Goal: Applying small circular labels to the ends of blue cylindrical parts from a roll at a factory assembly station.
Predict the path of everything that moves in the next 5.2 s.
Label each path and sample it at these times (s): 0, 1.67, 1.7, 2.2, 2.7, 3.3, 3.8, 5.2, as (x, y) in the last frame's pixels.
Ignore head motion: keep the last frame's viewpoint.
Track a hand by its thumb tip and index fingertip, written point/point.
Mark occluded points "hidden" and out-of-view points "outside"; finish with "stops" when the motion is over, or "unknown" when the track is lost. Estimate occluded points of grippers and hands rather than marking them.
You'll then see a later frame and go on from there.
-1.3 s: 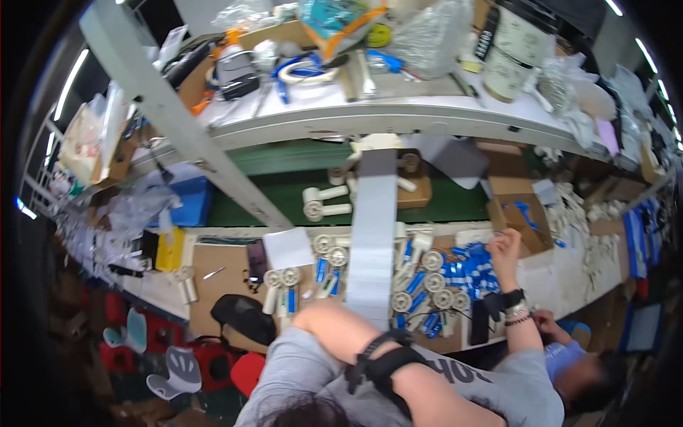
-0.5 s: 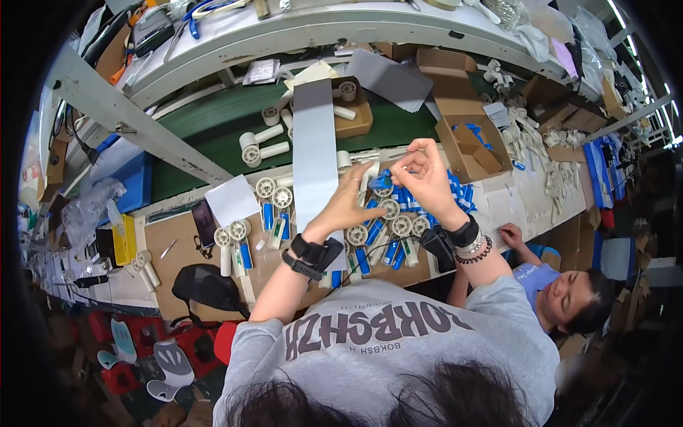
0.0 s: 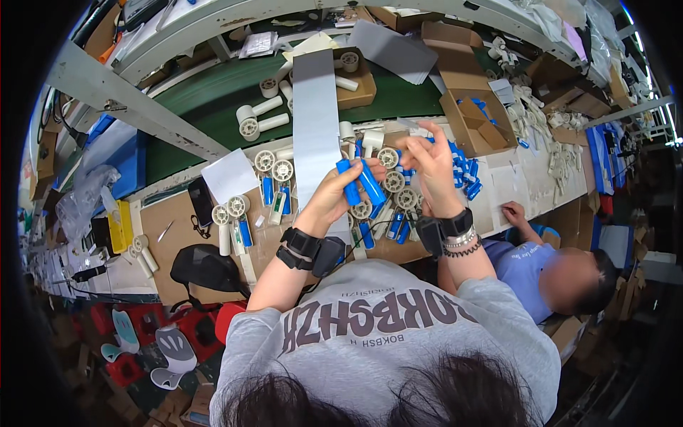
blue cylindrical battery with wire: (369, 184) (334, 199) (334, 198) (323, 192) (328, 190) (334, 188) (329, 186) (341, 206)
blue cylindrical battery with wire: (349, 183) (303, 201) (303, 201) (295, 202) (300, 200) (306, 197) (302, 197) (305, 216)
small white adhesive label: (409, 125) (344, 220) (344, 220) (342, 215) (356, 215) (344, 206) (346, 206) (355, 230)
left hand: (362, 164)/(377, 162) (326, 188)/(329, 174) (326, 189)/(329, 174) (312, 184)/(314, 169) unknown
right hand: (406, 144)/(412, 127) (357, 217)/(358, 208) (356, 218)/(357, 209) (349, 217)/(352, 208) (360, 217)/(374, 194) (363, 222)/(380, 195) (355, 235)/(360, 218) (362, 246)/(371, 238)

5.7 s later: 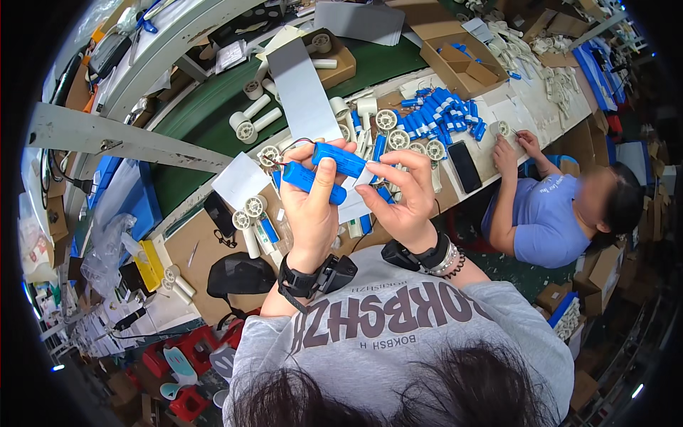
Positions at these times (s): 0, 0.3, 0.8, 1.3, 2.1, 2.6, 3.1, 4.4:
blue cylindrical battery with wire: (341, 161) (341, 162) (338, 163) (342, 173) (342, 207) (347, 212) (347, 204) (423, 131)
blue cylindrical battery with wire: (314, 184) (314, 186) (315, 186) (322, 187) (324, 214) (328, 212) (327, 207) (331, 180)
small white adhesive label: (365, 175) (366, 172) (360, 169) (359, 181) (357, 210) (356, 227) (357, 217) hidden
left hand: (327, 159)/(317, 144) (327, 164)/(313, 147) (331, 165)/(315, 151) (336, 171)/(324, 160) (335, 203)/(330, 192) (342, 206)/(340, 194) (342, 199)/(340, 187) (316, 157)/(339, 162)
right hand: (362, 187)/(373, 168) (359, 183)/(369, 164) (351, 180)/(357, 156) (352, 186)/(355, 166) (354, 218)/(348, 214) (359, 224)/(345, 218) (360, 212)/(346, 206) (414, 134)/(421, 131)

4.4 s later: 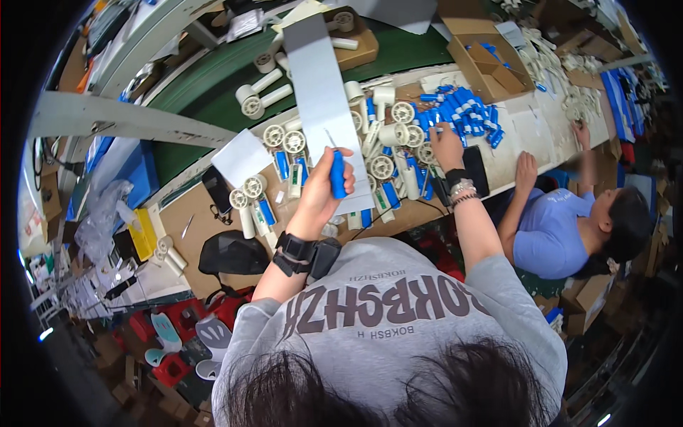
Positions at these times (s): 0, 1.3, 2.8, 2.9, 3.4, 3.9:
blue cylindrical battery with wire: (337, 174) (303, 205) (312, 184) (311, 185) (312, 182) (308, 188)
long gray label backing sheet: (324, 111) (328, 124) (329, 132) (330, 132) (331, 126) (328, 127)
left hand: (324, 148)/(347, 156) (312, 188)/(310, 196) (328, 179)/(328, 176) (325, 177)/(326, 178) (324, 170)/(323, 177) (318, 171)/(315, 177)
right hand: (429, 131)/(436, 129) (364, 190)/(369, 172) (336, 181)/(333, 167) (335, 181)/(334, 168) (336, 185)/(335, 177) (332, 186)/(329, 179)

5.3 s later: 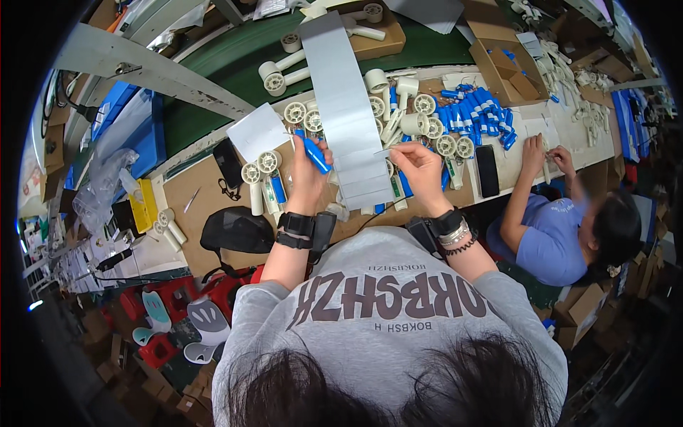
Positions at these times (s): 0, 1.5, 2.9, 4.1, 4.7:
blue cylindrical battery with wire: (314, 154) (363, 134) (363, 135) (361, 137) (363, 143)
left hand: (297, 136)/(314, 141) (335, 105)/(360, 106) (335, 107)/(357, 109) (346, 125)/(355, 119) (357, 129)/(362, 126)
right hand: (393, 155)/(392, 149) (391, 155)/(388, 148) (390, 151)/(397, 131) (376, 152)/(385, 134) (373, 160)/(378, 144)

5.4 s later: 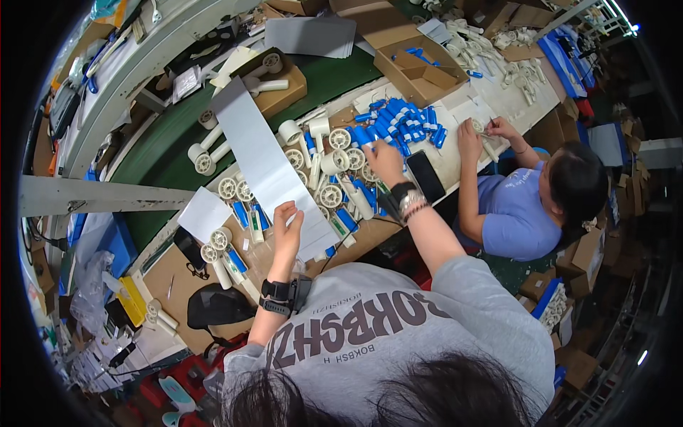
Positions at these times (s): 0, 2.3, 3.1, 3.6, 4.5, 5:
right hand: (363, 149)/(371, 149) outside (494, 423)/(461, 419) (443, 412)/(390, 400) outside/(417, 412) unknown

